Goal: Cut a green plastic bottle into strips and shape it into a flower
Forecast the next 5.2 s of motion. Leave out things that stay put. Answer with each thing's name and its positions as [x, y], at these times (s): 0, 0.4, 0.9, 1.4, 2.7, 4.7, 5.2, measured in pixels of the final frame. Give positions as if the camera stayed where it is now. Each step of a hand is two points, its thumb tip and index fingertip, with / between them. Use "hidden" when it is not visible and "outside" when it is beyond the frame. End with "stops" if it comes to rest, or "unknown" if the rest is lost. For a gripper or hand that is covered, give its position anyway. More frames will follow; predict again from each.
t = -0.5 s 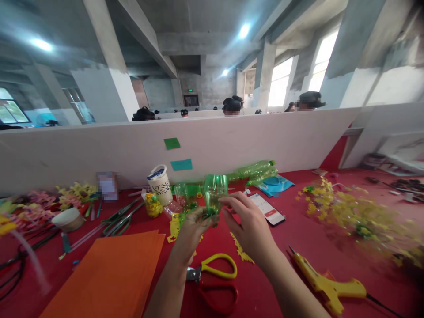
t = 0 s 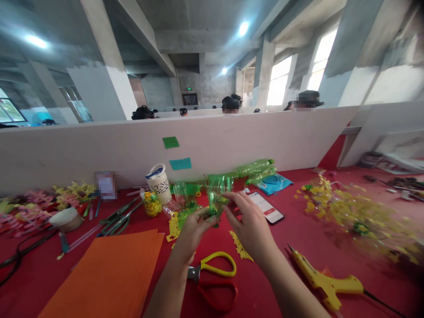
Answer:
green plastic bottle top cut into strips: [218, 194] [218, 195] [218, 197] [220, 199] [207, 191] [219, 195] [225, 197]
left hand: [219, 216]/[221, 208] [222, 219]/[223, 210] [222, 221]/[219, 217] [223, 222]/[221, 219] [212, 212]/[214, 207] [224, 229]/[231, 232] [228, 229]/[231, 220]
right hand: [228, 206]/[222, 197] [230, 208]/[220, 195] [234, 207]/[222, 199] [235, 206]/[229, 208] [217, 218]/[215, 194] [216, 248]/[205, 242] unknown

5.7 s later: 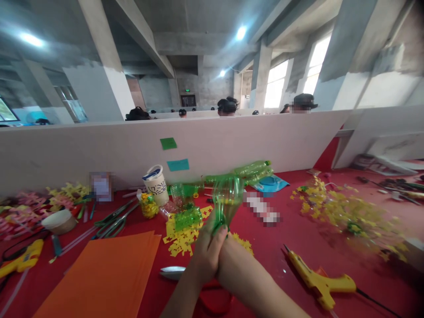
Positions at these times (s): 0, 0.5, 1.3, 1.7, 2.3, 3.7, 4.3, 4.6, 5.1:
green plastic bottle top cut into strips: [226, 199] [210, 190] [213, 192] [213, 192] [221, 196] [225, 198] [215, 195] [214, 194] [215, 192]
left hand: [225, 228]/[228, 221] [219, 212]/[226, 210] [218, 214]/[219, 202] [217, 216]/[218, 207] [217, 217]/[218, 216] [222, 218]/[224, 222] [216, 214]/[214, 219] [215, 213]/[219, 218] [214, 213]/[219, 213]

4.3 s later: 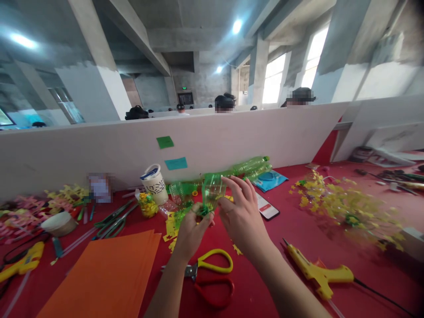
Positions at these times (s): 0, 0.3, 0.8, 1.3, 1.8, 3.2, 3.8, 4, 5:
green plastic bottle top cut into strips: [212, 193] [211, 191] [212, 189] [208, 188] [214, 192] [210, 191] [204, 188] stops
left hand: [213, 211]/[212, 216] [212, 210]/[216, 214] [212, 210]/[216, 210] [209, 208]/[214, 206] [214, 211]/[217, 214] [212, 210]/[218, 210] [208, 209]/[212, 210] stops
right hand: [223, 206]/[220, 207] [226, 203]/[220, 203] [220, 207]/[218, 207] [218, 206]/[214, 201] [230, 199]/[222, 183] [216, 210]/[210, 208] [214, 214]/[205, 215] [212, 217]/[201, 219] [221, 206]/[211, 200]

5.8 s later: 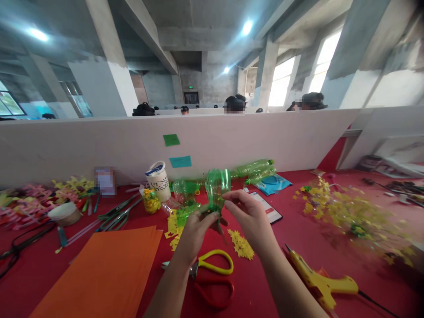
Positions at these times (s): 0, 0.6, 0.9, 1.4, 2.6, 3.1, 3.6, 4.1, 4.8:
green plastic bottle top cut into strips: [217, 190] [216, 189] [213, 188] [216, 189] [213, 187] [211, 184] [211, 188] [213, 190] [219, 192]
left hand: [219, 211]/[225, 209] [216, 210]/[221, 215] [212, 209]/[217, 213] [214, 210]/[218, 209] [213, 209]/[218, 210] [210, 206]/[213, 201] [212, 211]/[213, 210] [214, 213]/[213, 209] [218, 216]/[219, 215]
right hand: [228, 202]/[225, 200] [224, 211]/[219, 214] [219, 218]/[210, 223] [225, 215]/[218, 218] [215, 215]/[206, 212] [226, 208]/[214, 203] [225, 209]/[216, 203] [227, 206]/[217, 197] [226, 208]/[225, 207]

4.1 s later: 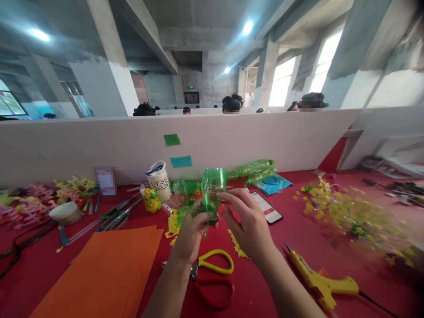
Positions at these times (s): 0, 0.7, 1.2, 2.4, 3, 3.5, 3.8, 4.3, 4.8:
green plastic bottle top cut into strips: [213, 190] [219, 191] [213, 188] [219, 190] [222, 191] [224, 192] [222, 191] [221, 190] [217, 187]
left hand: [215, 213]/[213, 209] [219, 216]/[219, 215] [215, 210]/[216, 210] [218, 211]/[222, 210] [222, 211]/[226, 211] [222, 212]/[225, 213] [220, 211]/[223, 213] [220, 211]/[224, 212] [216, 210]/[219, 208]
right hand: [227, 206]/[217, 197] [226, 208]/[226, 207] [222, 212]/[215, 216] [234, 203]/[224, 197] [232, 201]/[225, 195] [237, 204]/[227, 196] [237, 202]/[231, 204] [231, 208]/[233, 186] [228, 210]/[223, 212]

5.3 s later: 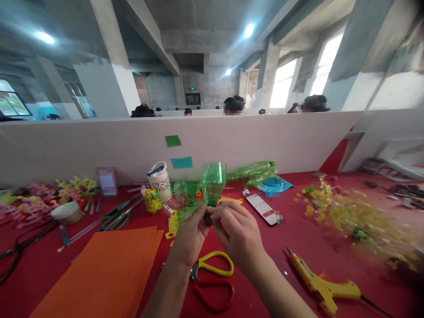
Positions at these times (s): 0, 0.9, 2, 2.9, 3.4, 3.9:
left hand: [209, 206]/[208, 209] [215, 210]/[218, 206] [208, 205]/[212, 204] [214, 208]/[215, 204] [220, 210]/[221, 206] [219, 210]/[222, 206]
right hand: [218, 219]/[212, 227] [234, 205]/[223, 195] [217, 216]/[211, 217] [223, 216]/[212, 213] [229, 206]/[223, 197] [227, 210]/[225, 212]

